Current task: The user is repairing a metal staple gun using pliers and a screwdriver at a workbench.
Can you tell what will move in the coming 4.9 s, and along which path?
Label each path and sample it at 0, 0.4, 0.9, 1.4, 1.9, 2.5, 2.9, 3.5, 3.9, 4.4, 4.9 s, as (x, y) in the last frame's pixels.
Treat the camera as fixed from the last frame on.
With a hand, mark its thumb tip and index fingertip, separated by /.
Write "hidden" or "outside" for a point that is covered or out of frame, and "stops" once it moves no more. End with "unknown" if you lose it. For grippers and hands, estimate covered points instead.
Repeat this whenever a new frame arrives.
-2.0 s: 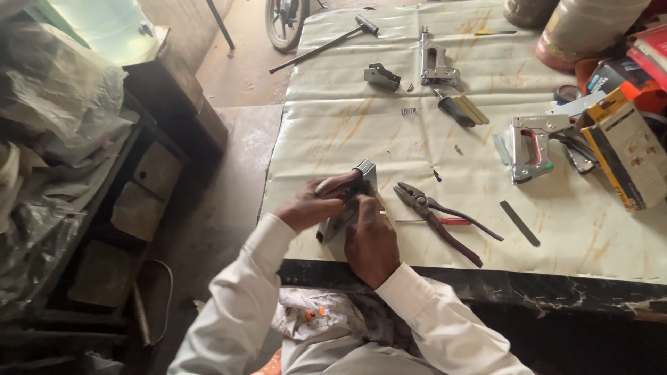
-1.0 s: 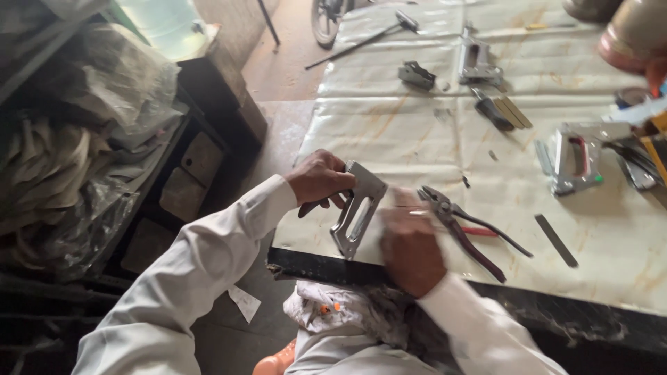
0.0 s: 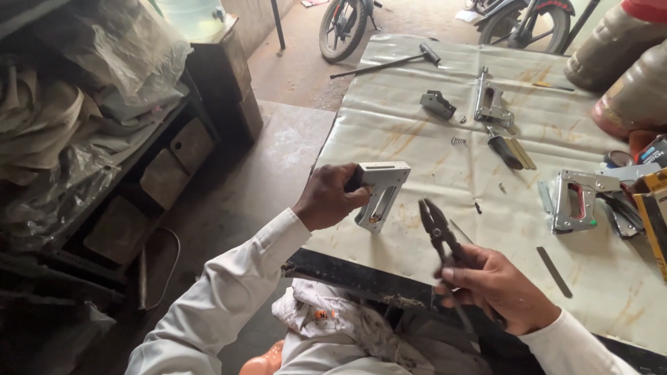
silver staple gun with dark lever: (379, 193) (383, 193) (390, 194) stops
dark-handled pliers: (450, 255) (421, 245) (420, 236) (428, 238) (423, 240) (424, 238) (425, 238) (426, 239) (422, 240) (428, 238) (432, 239)
left hand: (367, 191)/(362, 185) (373, 200)/(368, 191) (384, 200)/(375, 192) stops
right hand: (449, 270)/(442, 267) (434, 285)/(417, 257) (427, 279)/(420, 254) (435, 285)/(440, 278) (431, 279)/(431, 261) (425, 265)/(424, 253) (423, 264)/(429, 261) (428, 273)/(422, 259) (439, 287)/(426, 272) (423, 263)/(420, 255) (423, 261)/(427, 261)

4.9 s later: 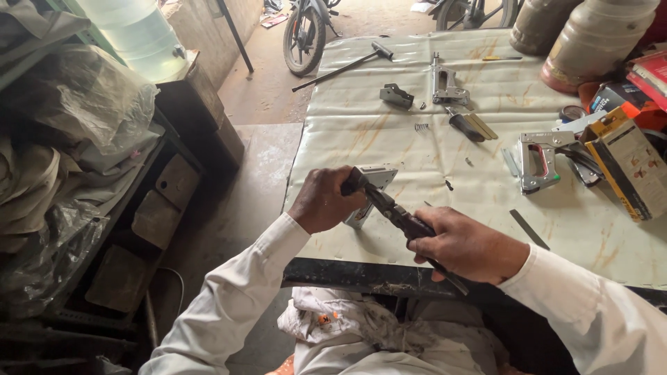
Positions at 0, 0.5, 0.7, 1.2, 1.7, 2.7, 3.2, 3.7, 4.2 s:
silver staple gun with dark lever: (369, 191) (368, 192) (364, 192) (359, 195) (365, 197) (355, 210) (354, 210) (349, 213) (345, 214)
dark-handled pliers: (406, 223) (407, 223) (413, 226) (420, 231) (411, 225) (411, 225) (411, 225) (411, 225) (423, 219)
left hand: (364, 196)/(356, 188) (358, 191)/(358, 188) (356, 185)/(353, 182) (348, 191)/(348, 186) (353, 195)/(346, 191) (351, 215)/(354, 191) (349, 215)/(351, 194) (343, 220)/(351, 196) (339, 221)/(347, 198)
right hand: (405, 246)/(411, 245) (405, 247)/(413, 245) (412, 253)/(422, 250) (390, 210)/(396, 180) (378, 204)/(384, 189) (366, 207)/(362, 189) (368, 208)/(362, 192) (369, 212)/(372, 179) (431, 236)/(442, 223)

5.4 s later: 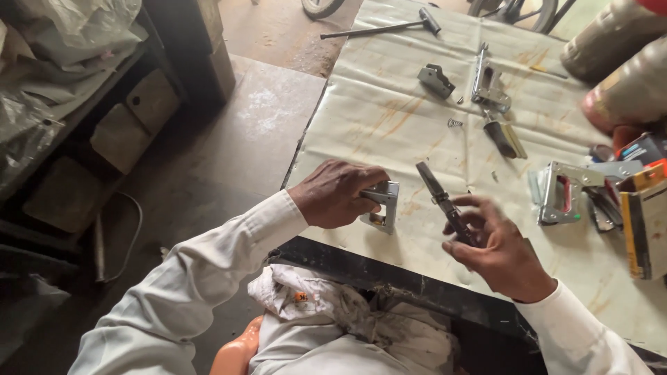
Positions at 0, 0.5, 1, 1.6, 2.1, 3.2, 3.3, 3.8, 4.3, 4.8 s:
silver staple gun with dark lever: (381, 204) (393, 202) (404, 202) stops
dark-handled pliers: (449, 208) (473, 213) (480, 211) (471, 210) (468, 210) (466, 223) (465, 226) (480, 255) (483, 227) (471, 221)
left hand: (373, 207)/(379, 187) (384, 211)/(390, 184) (391, 211)/(398, 185) stops
right hand: (447, 245)/(453, 208) (463, 250)/(456, 236) (495, 238)/(482, 207) (488, 229)/(478, 211) (484, 233)/(474, 213) (478, 253)/(477, 204) (475, 254)/(479, 217) (483, 301)/(459, 257) (488, 271)/(476, 222) (493, 261)/(465, 216)

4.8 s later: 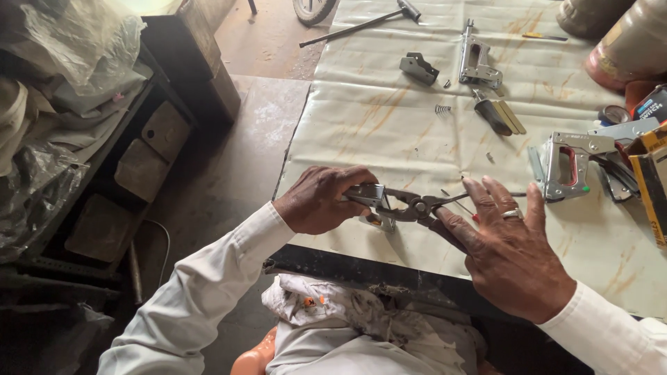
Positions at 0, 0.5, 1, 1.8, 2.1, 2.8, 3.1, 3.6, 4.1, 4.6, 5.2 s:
silver staple gun with dark lever: (373, 204) (369, 204) (366, 205) (365, 207) (373, 209) (396, 205) (399, 200) (393, 194) (382, 195) (361, 186) (357, 188)
dark-handled pliers: (438, 213) (436, 210) (443, 211) (451, 217) (459, 220) (469, 237) (453, 227) (447, 229) stops
left hand: (362, 213)/(371, 186) (360, 213)/(368, 189) (359, 215)/(366, 191) (357, 213)/(366, 191) (366, 218)/(375, 194) (388, 218)/(396, 190) (393, 209)/(402, 181) (390, 201)/(399, 171) (377, 200)/(396, 168) (360, 188)/(363, 158) (357, 187)/(361, 158)
right hand: (478, 251)/(443, 206) (475, 241)/(435, 203) (477, 243)/(440, 204) (456, 250)/(451, 195) (469, 260)/(463, 200) (489, 276)/(485, 206) (454, 247)/(469, 208) (411, 143)/(411, 138) (411, 146)/(413, 142) stops

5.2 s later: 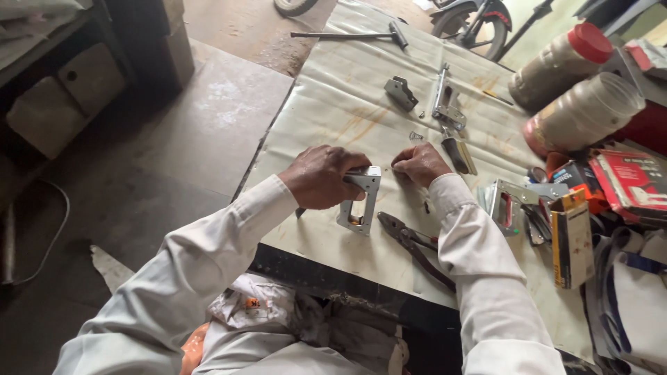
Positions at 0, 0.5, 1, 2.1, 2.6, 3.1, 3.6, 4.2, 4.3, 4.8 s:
silver staple gun with dark lever: (360, 199) (360, 197) (354, 192) (345, 206) (340, 206) (341, 207) (345, 208) (347, 207) (351, 209) (353, 205)
small red-handled screwdriver: (440, 240) (440, 240) (440, 240) (440, 240) (440, 240) (440, 240) (443, 246) (446, 252) (444, 250) (387, 184)
tiny metal retaining clip: (393, 168) (390, 172) (385, 178) (350, 176) hidden hidden hidden hidden hidden hidden
left hand: (363, 199)/(367, 171) (362, 198)/(367, 173) (360, 187)/(360, 164) (348, 187)/(344, 188) (348, 188)/(344, 189) (348, 181)/(344, 188) (351, 173)/(347, 185) (346, 166)/(348, 179) (349, 177)/(345, 188) (353, 182)/(350, 190)
right hand: (396, 167)/(393, 167) (388, 168)/(393, 166) (389, 174)/(388, 173) (358, 176)/(353, 172) (354, 186)/(348, 172) (359, 188)/(353, 176) (415, 233)/(415, 221) (441, 253)/(444, 248) (448, 253)/(447, 246) (381, 187)/(375, 177)

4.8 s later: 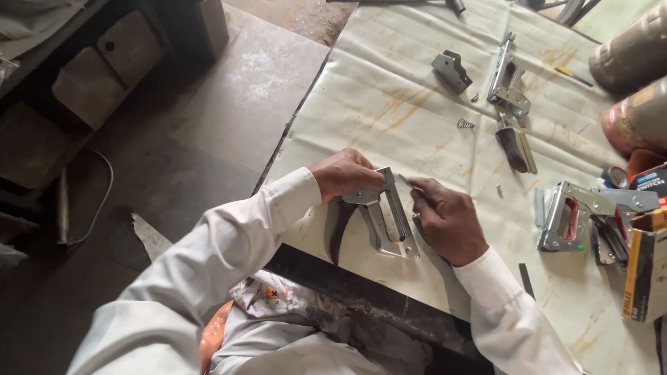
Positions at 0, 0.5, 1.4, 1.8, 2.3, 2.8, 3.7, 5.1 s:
small red-handled screwdriver: (421, 192) (425, 183) (430, 179) (428, 178) (427, 178) (433, 178) (434, 182) hidden
right hand: (414, 194)/(408, 181) (406, 190)/(399, 175) (402, 183)/(403, 188) (401, 181)/(406, 189) (399, 183)/(406, 189) (403, 184)/(407, 189) (403, 188)/(409, 196) (394, 184)/(401, 192)

